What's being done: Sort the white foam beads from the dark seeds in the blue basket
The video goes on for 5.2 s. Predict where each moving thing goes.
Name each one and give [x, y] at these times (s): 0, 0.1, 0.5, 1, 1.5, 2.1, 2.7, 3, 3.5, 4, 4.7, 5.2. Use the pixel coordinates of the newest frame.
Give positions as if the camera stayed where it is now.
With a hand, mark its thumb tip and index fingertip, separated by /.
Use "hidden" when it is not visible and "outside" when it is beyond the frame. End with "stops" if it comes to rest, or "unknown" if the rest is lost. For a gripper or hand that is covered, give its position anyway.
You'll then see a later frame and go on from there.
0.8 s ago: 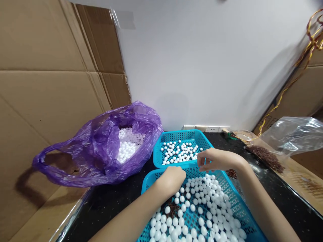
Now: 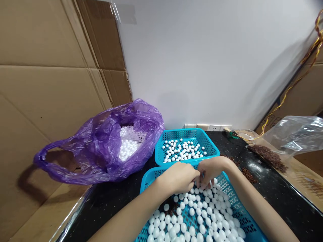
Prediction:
white foam bead: hidden hidden hidden hidden [202, 173] [213, 145] [209, 149] [209, 152] [211, 156] [210, 154] [208, 154] [207, 151]
small dark brown seed: hidden hidden hidden hidden hidden [198, 149] [201, 153] [202, 154] [203, 156] [203, 153] [202, 151] hidden
left hand: [192, 181]/[193, 183] [191, 182]/[192, 184] [185, 186]/[187, 189] [185, 186]/[187, 190] [192, 165]/[192, 168] [199, 151]/[190, 153] [201, 157]/[197, 158] [201, 159]/[198, 160] [202, 159]/[201, 162] [202, 155]/[204, 159] [209, 155]/[189, 155] [206, 152]/[190, 153]
right hand: [202, 195]/[202, 192] [205, 198]/[202, 193] [208, 198]/[203, 195] [208, 198]/[206, 195] [207, 179]/[202, 172] [213, 151]/[216, 141] [208, 155]/[212, 145] [208, 158]/[214, 149] [209, 162]/[215, 153] [206, 159]/[214, 150] [207, 160]/[212, 151] [205, 157]/[209, 148]

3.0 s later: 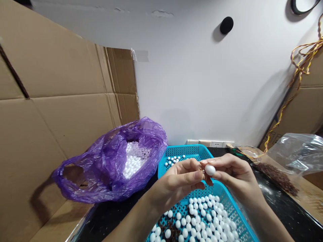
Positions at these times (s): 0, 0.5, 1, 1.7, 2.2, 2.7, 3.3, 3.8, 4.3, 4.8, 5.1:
white foam bead: [210, 170] [212, 174] [210, 171] [208, 172] [208, 169] [199, 151] hidden hidden hidden hidden hidden
white foam bead: hidden hidden hidden hidden hidden hidden hidden hidden hidden [194, 215] [188, 212]
left hand: [203, 176]/[200, 177] [203, 176]/[203, 179] [204, 172]/[206, 176] [209, 172]/[192, 172] [207, 169]/[194, 170] [184, 147]/[184, 158] [205, 182]/[203, 191] [173, 219]/[177, 225] [174, 228]/[175, 230] [184, 213]/[183, 215] [185, 210]/[183, 210]
right hand: [210, 175]/[213, 167] [210, 179]/[214, 171] [208, 176]/[213, 168] [209, 177]/[211, 169] [207, 174]/[209, 166] [203, 156]/[200, 151] [205, 164]/[200, 160] [211, 198]/[205, 194] [210, 207]/[207, 211] [198, 219]/[192, 219] [194, 217]/[188, 213]

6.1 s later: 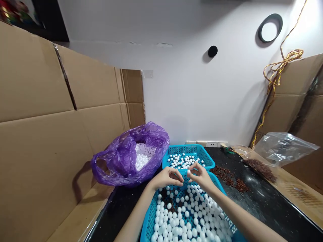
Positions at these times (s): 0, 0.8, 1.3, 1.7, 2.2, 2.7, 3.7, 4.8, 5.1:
white foam bead: [189, 172] [184, 175] [184, 175] [184, 175] [183, 176] [183, 178] hidden hidden hidden
left hand: [184, 185]/[183, 182] [184, 179]/[183, 174] [183, 178]/[182, 172] [184, 178]/[181, 174] [184, 178]/[181, 174] [184, 179]/[181, 174] [179, 166]/[176, 168] [173, 192]/[180, 192] [177, 188]/[176, 189]
right hand: [186, 172]/[190, 172] [185, 175]/[183, 175] [186, 174]/[182, 174] [186, 174]/[182, 175] [185, 176]/[183, 176] [186, 177]/[183, 178] [188, 174]/[185, 162] [193, 197]/[187, 196] [190, 200]/[186, 197]

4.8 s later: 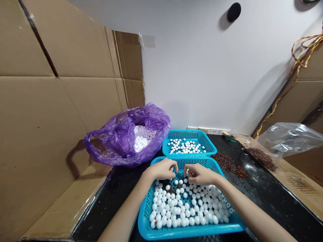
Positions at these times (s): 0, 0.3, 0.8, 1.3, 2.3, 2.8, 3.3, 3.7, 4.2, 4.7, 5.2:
white foam bead: hidden hidden [187, 181] [184, 175] [184, 172] [186, 158] [186, 158] [187, 158] stops
left hand: [171, 174]/[178, 175] [175, 171]/[173, 172] [167, 171]/[171, 173] [168, 169]/[169, 173] [168, 172]/[169, 176] [183, 165]/[183, 166] stops
right hand: [191, 181]/[184, 179] [188, 183]/[184, 180] [189, 184]/[184, 181] [183, 176]/[184, 180] [183, 173]/[184, 176] [187, 158]/[184, 159] [189, 157]/[185, 159] [189, 158]/[186, 160] [189, 158]/[186, 162] [188, 160]/[186, 162] [188, 161]/[186, 163]

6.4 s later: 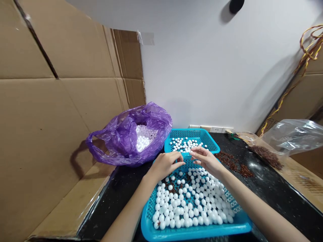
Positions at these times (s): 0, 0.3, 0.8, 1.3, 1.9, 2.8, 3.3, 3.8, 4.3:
white foam bead: [192, 153] [198, 148] hidden hidden hidden hidden hidden hidden hidden
white foam bead: hidden hidden hidden hidden [187, 185] [187, 161] stops
left hand: [184, 163]/[182, 164] [183, 166]/[180, 167] [175, 168]/[172, 173] [167, 175]/[169, 177] [167, 174]/[170, 180] [184, 167]/[184, 165] [186, 165]/[187, 166] stops
right hand: [193, 153]/[192, 151] [198, 148]/[199, 146] [188, 162]/[188, 165] [190, 194]/[187, 187] [189, 189]/[187, 186] [188, 161]/[187, 161] [191, 156]/[185, 156] stops

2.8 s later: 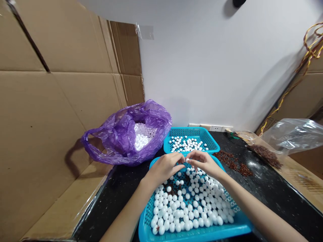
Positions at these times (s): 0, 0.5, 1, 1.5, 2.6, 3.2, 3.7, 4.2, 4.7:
white foam bead: [187, 160] [188, 157] [188, 157] [187, 158] [186, 160] [187, 156] [187, 168] [199, 147] hidden
left hand: [184, 166]/[183, 165] [186, 165]/[187, 166] [186, 164]/[187, 165] [186, 163]/[186, 164] [184, 162]/[181, 163] [183, 160]/[180, 160] [176, 155]/[175, 157] [175, 155]/[175, 157] [179, 164]/[177, 168]
right hand: [188, 160]/[187, 161] [191, 156]/[185, 155] [190, 157]/[185, 157] [190, 158]/[184, 157] [189, 160]/[184, 159] [189, 157]/[186, 156] [187, 166]/[187, 165] [197, 146]/[198, 149] [192, 153]/[191, 156]

